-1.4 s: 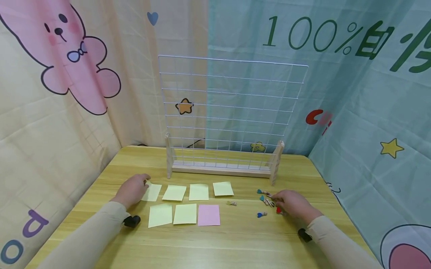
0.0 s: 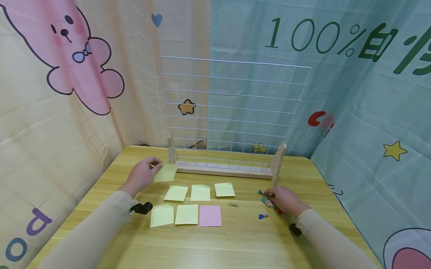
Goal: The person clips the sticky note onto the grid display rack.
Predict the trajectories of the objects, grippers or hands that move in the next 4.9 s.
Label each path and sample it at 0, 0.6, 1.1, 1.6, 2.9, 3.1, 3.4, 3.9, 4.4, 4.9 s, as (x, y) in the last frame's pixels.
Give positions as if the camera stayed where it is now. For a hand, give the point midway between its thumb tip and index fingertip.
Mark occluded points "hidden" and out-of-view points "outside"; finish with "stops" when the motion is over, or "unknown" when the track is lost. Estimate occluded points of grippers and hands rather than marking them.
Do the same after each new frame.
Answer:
yellow sticky note: (166, 173) (175, 164) (179, 161) (182, 156) (191, 144) (192, 142) (194, 140) (195, 138) (197, 137) (199, 137)
wooden clip with purple heart: (269, 196) (271, 193) (271, 188) (263, 182) (232, 158) (227, 152) (222, 144) (215, 137) (208, 131) (204, 128)
left hand: (159, 165) (167, 158) (171, 154) (173, 149) (181, 136) (182, 135) (184, 133) (186, 133) (188, 131) (191, 131)
right hand: (266, 199) (270, 194) (268, 192) (258, 186) (232, 157) (227, 152) (222, 145) (215, 137) (208, 131) (203, 127)

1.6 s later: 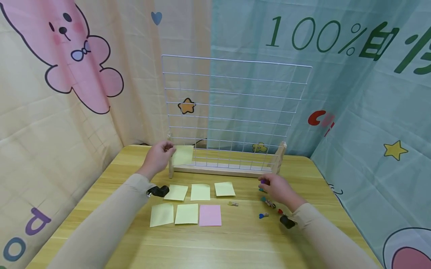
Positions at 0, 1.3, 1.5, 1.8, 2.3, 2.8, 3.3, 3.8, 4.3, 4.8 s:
yellow sticky note: (182, 155) (191, 143) (192, 141) (194, 139) (195, 137) stops
wooden clip with purple heart: (263, 182) (232, 157) (227, 152) (222, 144) (215, 137) (208, 131) (204, 127) stops
left hand: (173, 148) (181, 136) (182, 135) (184, 133) (186, 132) (188, 130) stops
right hand: (258, 185) (232, 156) (227, 152) (222, 144) (215, 136) (208, 130) (203, 126) stops

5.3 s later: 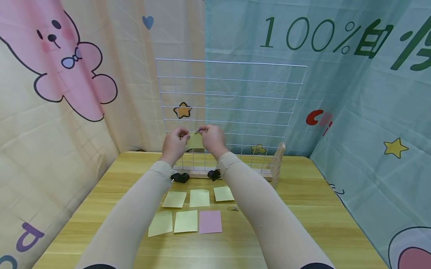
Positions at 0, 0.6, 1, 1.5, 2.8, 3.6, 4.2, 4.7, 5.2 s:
right hand: (197, 130) (197, 130) (196, 130) (196, 130) (197, 130) (196, 131) (195, 131) (198, 133) (210, 139)

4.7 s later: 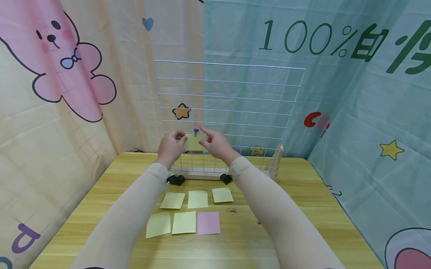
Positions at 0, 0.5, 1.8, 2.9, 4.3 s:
left hand: (184, 136) (182, 140) (184, 160) unknown
right hand: (197, 134) (208, 140) (236, 161) (245, 174) (258, 186)

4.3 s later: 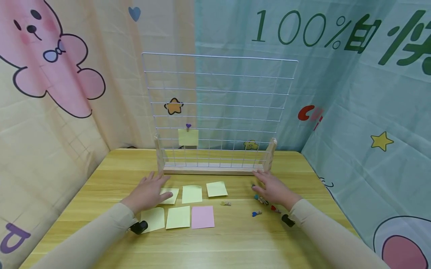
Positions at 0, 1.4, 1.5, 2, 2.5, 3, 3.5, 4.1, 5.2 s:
yellow sticky note: (170, 196) (170, 196) (170, 196) (169, 197) (169, 197) (168, 198) (169, 198) (167, 192) (180, 180)
wooden clip with teal heart: (255, 187) (255, 187) (255, 187) (255, 187) (254, 186) (254, 186) (252, 184) (251, 180) (243, 178)
left hand: (169, 186) (163, 192) (164, 192) (165, 194) (164, 194) (162, 196) (162, 193) (160, 185) (170, 174)
right hand: (252, 180) (253, 185) (252, 186) (252, 186) (251, 187) (252, 189) (249, 187) (248, 182) (242, 179)

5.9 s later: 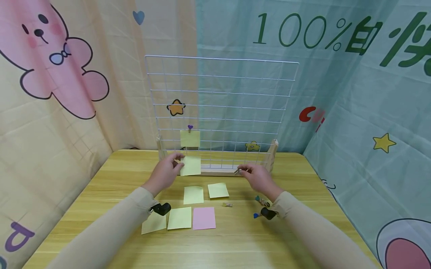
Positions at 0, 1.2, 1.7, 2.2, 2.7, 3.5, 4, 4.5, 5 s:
yellow sticky note: (191, 165) (205, 145) (207, 141) stops
wooden clip with teal heart: (238, 170) (225, 144) (220, 135) (217, 130) stops
left hand: (183, 161) (198, 141) (200, 137) stops
right hand: (237, 172) (225, 143) (220, 134) (217, 130) (215, 128) stops

